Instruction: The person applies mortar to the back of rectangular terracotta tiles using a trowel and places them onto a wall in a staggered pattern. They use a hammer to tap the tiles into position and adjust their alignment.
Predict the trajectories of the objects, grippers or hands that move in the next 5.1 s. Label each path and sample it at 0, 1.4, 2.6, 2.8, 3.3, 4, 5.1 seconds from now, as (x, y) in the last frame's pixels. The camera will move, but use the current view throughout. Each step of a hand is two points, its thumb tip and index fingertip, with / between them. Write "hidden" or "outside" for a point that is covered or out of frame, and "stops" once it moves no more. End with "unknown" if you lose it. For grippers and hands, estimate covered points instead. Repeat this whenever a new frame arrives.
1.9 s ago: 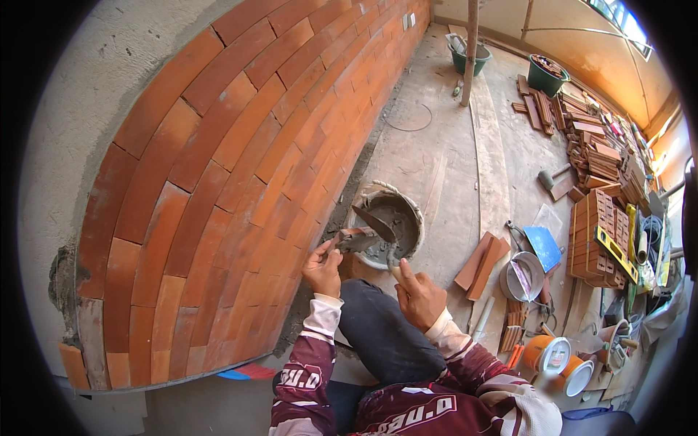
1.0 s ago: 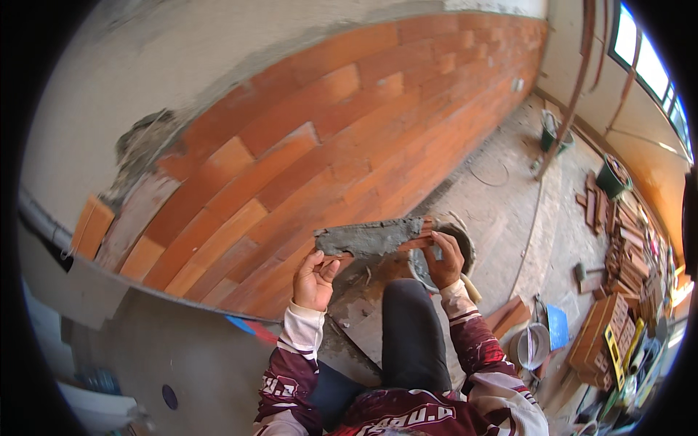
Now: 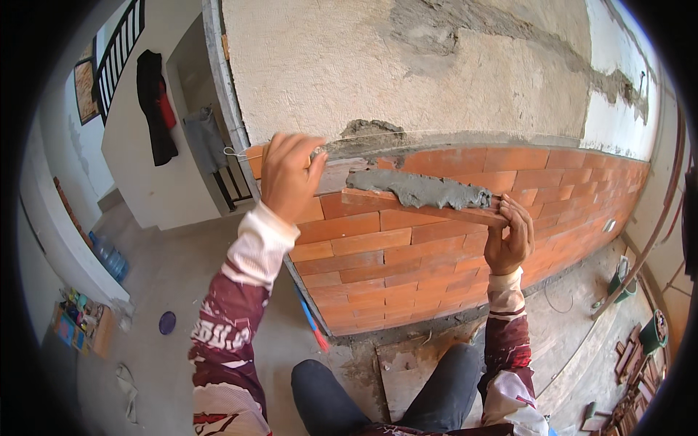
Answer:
long terracotta tile with mortar: (423, 196) (383, 140) (380, 138) (378, 140) (376, 141) (373, 139) (345, 125)
left hand: (328, 155)/(324, 147) (328, 137)/(326, 136) (327, 131)/(325, 126) (327, 134)/(325, 129) (324, 140)/(322, 129) (318, 153)/(320, 131) (280, 142)/(281, 122)
right hand: (496, 212)/(504, 207) (436, 129)/(440, 127) (440, 126)/(441, 126) (438, 126)/(439, 126) (435, 127)/(440, 126) (433, 138)/(442, 130) (531, 312)/(533, 306)

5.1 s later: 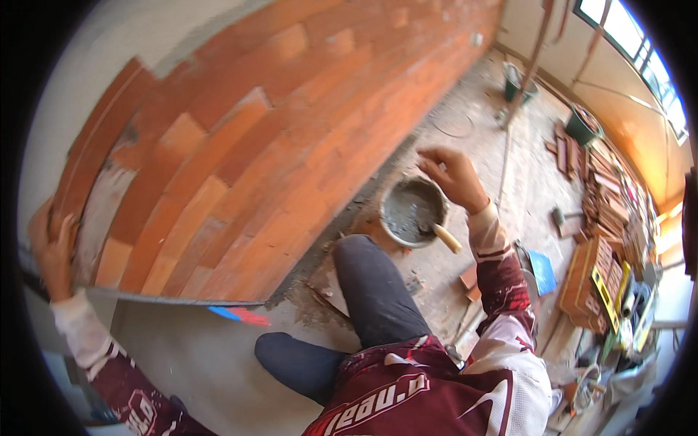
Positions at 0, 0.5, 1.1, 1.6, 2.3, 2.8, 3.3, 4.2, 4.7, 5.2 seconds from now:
long terracotta tile with mortar: (98, 136) (98, 140) (99, 144) (104, 134) (106, 130) (105, 134) (101, 141) (97, 159) (106, 135) (110, 134)
white-handled hammer: (467, 320) (457, 344) (477, 332) (508, 207) hidden hidden hidden hidden (192, 65) (239, 7)
right hand: (425, 167)/(425, 158) (451, 320)/(457, 326) (455, 340)/(459, 344) (504, 233)/(501, 217) unknown

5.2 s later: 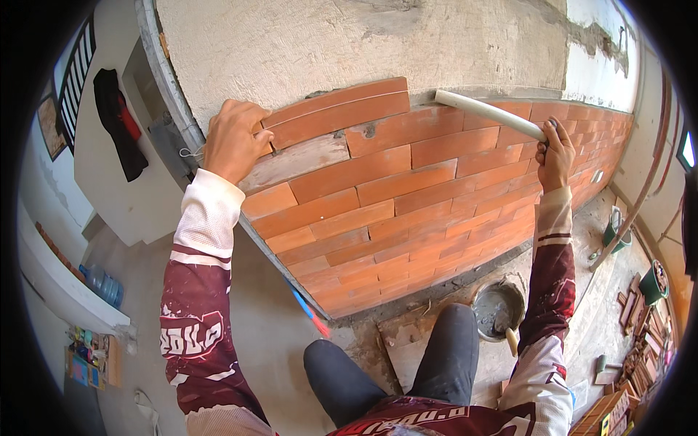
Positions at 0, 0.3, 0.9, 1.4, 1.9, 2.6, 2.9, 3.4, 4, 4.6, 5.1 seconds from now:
long terracotta tile with mortar: (336, 112) (337, 111) (334, 112) (336, 112) (334, 111) (335, 110) (333, 111) (335, 112) (335, 110) (337, 111) (345, 124)
white-handled hammer: (499, 116) (475, 114) (475, 112) (444, 234) (401, 329) (404, 341) stops
left hand: (267, 133)/(266, 114) (267, 135)/(265, 115) (267, 134)/(265, 114) (259, 128)/(265, 114) (251, 134)/(264, 114) (257, 138)/(265, 110) (250, 134)/(264, 113) (255, 137)/(264, 113) (265, 132)/(266, 113) (259, 124)/(259, 117) (256, 120)/(250, 122)
right hand: (549, 123)/(548, 117) (527, 114)/(526, 106) (526, 114)/(524, 106) (484, 224)/(485, 213) (419, 333)/(422, 324) (423, 192)/(429, 181) (425, 107)/(425, 101) (408, 105)/(408, 98) (399, 95)/(404, 75) (398, 95)/(403, 78) (416, 118)/(421, 104)

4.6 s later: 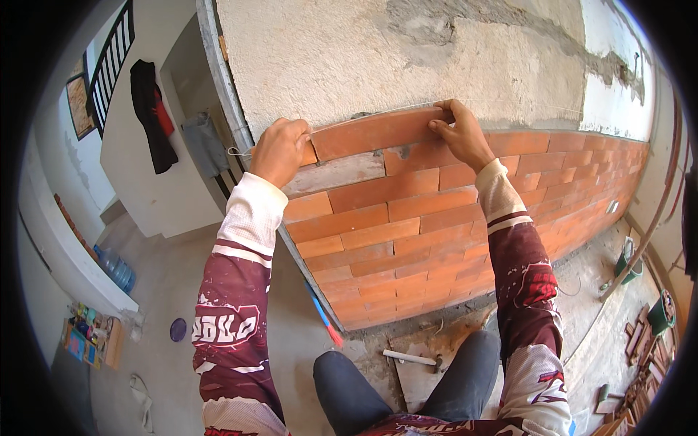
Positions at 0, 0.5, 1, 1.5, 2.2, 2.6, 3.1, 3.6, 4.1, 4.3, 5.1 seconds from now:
long terracotta tile with mortar: (377, 132) (385, 145) (394, 262) (367, 310) (346, 348) (346, 352) (348, 351) stops
wooden-handled trowel: (516, 356) (516, 356) (516, 356) (516, 356) (514, 355) (529, 374) (522, 383) (455, 244) (355, 172) (347, 170) (313, 184)
left hand: (306, 135)/(306, 129) (306, 131)/(300, 133) (324, 280)/(336, 282) (318, 332)/(327, 325) (316, 355)/(318, 355) (316, 358)/(317, 358) (325, 359)/(324, 359) (329, 354)/(327, 354) (327, 357)/(326, 356) (327, 355)/(327, 355) (332, 352)/(331, 352)
right hand: (432, 122)/(437, 107) (447, 144)/(453, 132) (456, 250)/(462, 252) (418, 298)/(419, 295) (514, 362)/(521, 357) (535, 383)/(534, 382) (518, 410)/(525, 400) (476, 287)/(484, 265) (417, 211)/(418, 178) (416, 203)/(414, 171) (403, 188)/(404, 180)

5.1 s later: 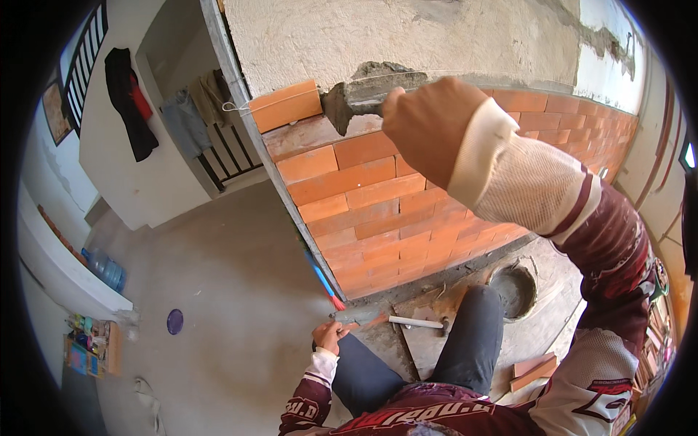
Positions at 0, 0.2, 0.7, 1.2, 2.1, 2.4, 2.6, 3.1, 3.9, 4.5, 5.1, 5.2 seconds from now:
long terracotta tile with mortar: (360, 318) (361, 319) (364, 317) (365, 317) (361, 314) (370, 303) (381, 293) (391, 297) (396, 279) (391, 281) (405, 291) (408, 296)
wooden-handled trowel: (349, 109) (377, 100) (391, 109) (489, 97) (503, 164) (455, 258) (447, 261) (454, 286) (452, 291) (457, 286) (444, 299) (442, 302)
left hand: (339, 324)/(338, 324) (339, 323)/(338, 323) (343, 323)/(341, 323) (343, 326)/(342, 325) (335, 329)/(336, 326) (341, 324)/(343, 317) (349, 314)/(350, 304) (360, 306)/(361, 297) (356, 287)/(355, 278) (349, 288)/(347, 277) (379, 298)/(378, 290) (388, 303)/(389, 296)
right hand: (425, 130)/(427, 122) (440, 116)/(447, 111) (452, 147)/(449, 122) (528, 140)/(521, 112) (520, 218)/(521, 207) (476, 302)/(479, 285) (463, 303)/(468, 288) (455, 329)/(455, 331) (446, 342)/(447, 333) (453, 337)/(458, 320) (427, 337)/(433, 336) (425, 336)/(433, 337)

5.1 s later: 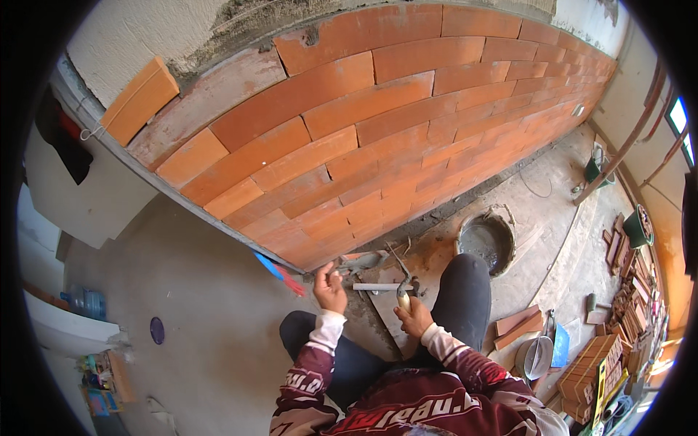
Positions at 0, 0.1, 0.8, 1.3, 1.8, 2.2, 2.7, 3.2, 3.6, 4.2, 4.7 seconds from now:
long terracotta tile with mortar: (360, 262) (367, 264) (366, 275) (367, 276) (377, 273) (369, 276) (363, 276) (368, 273) (362, 273) (347, 251) (369, 221)
wooden-handled trowel: (404, 275) (403, 273) (387, 288) (388, 291) (369, 294) (387, 286) (382, 283) (394, 282) (413, 277) (406, 303) (406, 303)
left hand: (332, 274)/(330, 265) (346, 276)/(345, 267) (350, 286)/(348, 277) (350, 287)/(348, 277) (350, 287)/(348, 277) (349, 288)/(348, 279) (346, 289)/(344, 280) (347, 286)/(345, 278) (338, 286)/(338, 281) (292, 273)/(298, 265) (250, 238)/(274, 240)
right hand: (394, 309)/(402, 305) (393, 305)/(403, 303) (382, 323)/(393, 318) (387, 328)/(397, 323) (378, 334)/(389, 326) (383, 313)/(393, 310) (377, 315)/(387, 313) (384, 302)/(394, 302) (396, 300)/(410, 297) (396, 254)/(408, 231) (470, 212)/(480, 226)

